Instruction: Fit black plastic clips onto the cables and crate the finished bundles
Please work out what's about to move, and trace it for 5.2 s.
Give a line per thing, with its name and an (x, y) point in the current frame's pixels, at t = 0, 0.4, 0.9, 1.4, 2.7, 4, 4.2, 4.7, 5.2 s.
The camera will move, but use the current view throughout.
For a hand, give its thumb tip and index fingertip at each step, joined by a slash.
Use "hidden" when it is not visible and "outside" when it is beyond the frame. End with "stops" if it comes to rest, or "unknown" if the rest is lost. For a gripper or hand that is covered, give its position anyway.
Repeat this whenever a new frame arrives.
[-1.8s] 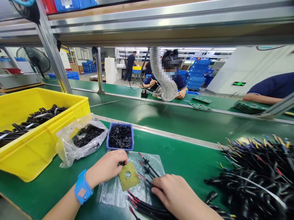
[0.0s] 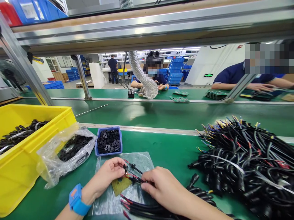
tied bundle of black cables: (172, 203) (176, 205) (177, 207) (178, 210) (181, 200) (186, 209) (186, 205) (179, 205) (178, 205)
black plastic clip: (125, 167) (126, 170) (128, 168) (136, 182) (141, 185) (143, 187) (133, 183) stops
left hand: (128, 171)/(126, 166) (129, 172)/(127, 168) (130, 172)/(127, 167) (135, 185)/(137, 184) (139, 189)/(143, 187) (139, 194)/(140, 169) (123, 163)/(122, 156) (109, 147)/(113, 147) (113, 172)/(119, 177)
right hand: (144, 184)/(150, 193) (146, 183)/(149, 192) (144, 186)/(147, 192) (145, 187)/(149, 195) (148, 190)/(149, 195) (149, 192)/(153, 198) (150, 182)/(152, 182) (147, 181)/(146, 185) (143, 209)/(141, 204)

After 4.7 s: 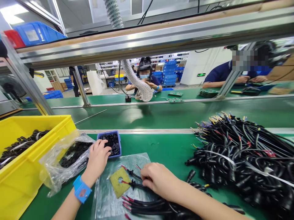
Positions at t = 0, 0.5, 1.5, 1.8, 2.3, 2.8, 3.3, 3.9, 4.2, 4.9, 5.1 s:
black plastic clip: hidden hidden (113, 183) (116, 187) (117, 176) (119, 174) (116, 190) (117, 172) (118, 173) (119, 174) (119, 176)
left hand: (108, 151)/(112, 151) (113, 175)/(119, 179) (111, 185)/(118, 185) (116, 189)/(121, 189) (120, 180)/(118, 178) (120, 176)/(118, 175) (119, 190)/(120, 193) (118, 172)/(117, 170) (119, 173)/(118, 171) (120, 175)/(119, 174) (121, 178)/(119, 176)
right hand: (146, 181)/(146, 185) (145, 210)/(142, 205) (141, 193)/(138, 194) (141, 193)/(136, 193) (139, 187)/(138, 190) (138, 186)/(138, 192) (138, 178)/(137, 184) (138, 185)/(136, 186) (136, 182)/(134, 186) (137, 187)/(135, 191) (137, 185)/(135, 191)

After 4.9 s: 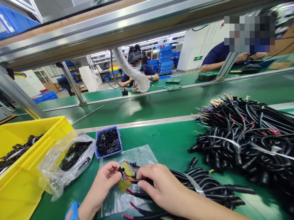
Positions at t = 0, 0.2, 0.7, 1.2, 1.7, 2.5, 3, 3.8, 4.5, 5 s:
tied bundle of black cables: (184, 188) (184, 188) (183, 187) (185, 187) (185, 187) (181, 188) (171, 183) (180, 187) (182, 187) (182, 187)
black plastic clip: (121, 171) (122, 173) (132, 176) (137, 175) (137, 175) (138, 174) hidden hidden hidden hidden
black plastic clip: hidden hidden hidden hidden hidden hidden (116, 172) (118, 169) (117, 171) (122, 164)
left hand: (123, 172)/(121, 170) (123, 175)/(122, 172) (131, 182)/(129, 178) (139, 180)/(136, 177) (137, 181)/(135, 179) (139, 180)/(134, 169) (109, 165)/(114, 161) (113, 170)/(123, 165) (118, 173)/(123, 173) (122, 162)/(122, 158)
right hand: (140, 183)/(139, 187) (141, 181)/(139, 187) (139, 177)/(141, 184) (140, 174)/(144, 184) (144, 175)/(146, 184) (142, 170)/(148, 183) (146, 160)/(145, 162) (147, 165)/(146, 171) (144, 166)/(143, 168) (143, 167)/(141, 170)

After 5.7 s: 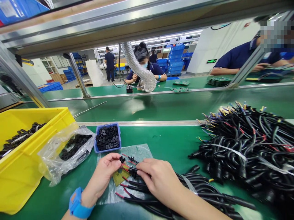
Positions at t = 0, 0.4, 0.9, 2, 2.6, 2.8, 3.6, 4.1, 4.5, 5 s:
tied bundle of black cables: (178, 191) (178, 191) (179, 190) (147, 185) (168, 190) (168, 191) (166, 184) stops
black plastic clip: (122, 159) (121, 160) (122, 162) (135, 169) (135, 170) (134, 170) hidden hidden hidden hidden
left hand: (123, 161)/(121, 157) (123, 163)/(122, 156) (125, 166)/(122, 160) (137, 173)/(137, 166) (135, 178)/(136, 167) (130, 175)/(133, 162) (106, 138)/(111, 137) (113, 143)/(115, 140) (108, 141)/(111, 143) (107, 168)/(109, 173)
right hand: (141, 170)/(139, 175) (141, 166)/(136, 170) (141, 169)/(139, 174) (141, 168)/(139, 176) (141, 170)/(140, 178) (141, 169)/(139, 176) (148, 189)/(142, 190) (153, 187)/(144, 189) (147, 189)/(143, 193) (146, 189)/(143, 193)

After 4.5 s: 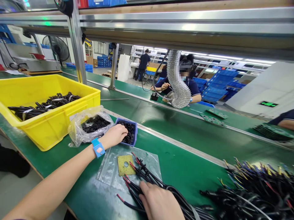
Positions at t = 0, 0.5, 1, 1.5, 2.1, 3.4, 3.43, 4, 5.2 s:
tied bundle of black cables: (170, 199) (171, 201) (173, 202) (174, 204) (175, 204) (177, 205) stops
black plastic clip: hidden (121, 159) (121, 159) (131, 160) (129, 158) (137, 173) (137, 173) (140, 174) (140, 177)
left hand: (126, 134)/(127, 137) (117, 156)/(118, 161) (120, 158)/(122, 164) (133, 162)/(131, 159) (132, 161)/(130, 157) (134, 170)/(139, 172) (134, 169)/(139, 172) (138, 175)/(138, 173) (138, 176)/(139, 178)
right hand: (147, 194)/(142, 194) (147, 193)/(142, 195) (148, 191)/(141, 187) (146, 182)/(144, 183) (145, 181)/(143, 187) (144, 176)/(150, 192) (144, 176)/(150, 192) (146, 176)/(147, 191) (144, 178)/(151, 194)

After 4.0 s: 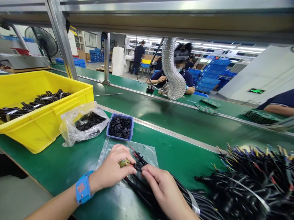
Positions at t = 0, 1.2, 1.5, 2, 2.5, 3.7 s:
tied bundle of black cables: (175, 196) (176, 198) (176, 198) (178, 198) (178, 198) (157, 179)
black plastic clip: (137, 167) (136, 171) (138, 173) (139, 170) (138, 172) (151, 160)
left hand: (135, 169)/(135, 167) (135, 170)/(136, 172) (139, 171)/(139, 175) (137, 174)/(138, 169) (138, 179)/(140, 170) (124, 129)/(126, 128)
right hand: (142, 169)/(144, 184) (141, 171)/(148, 186) (142, 171)/(148, 186) (143, 173)/(138, 176) (143, 173)/(137, 176) (153, 160)/(152, 170)

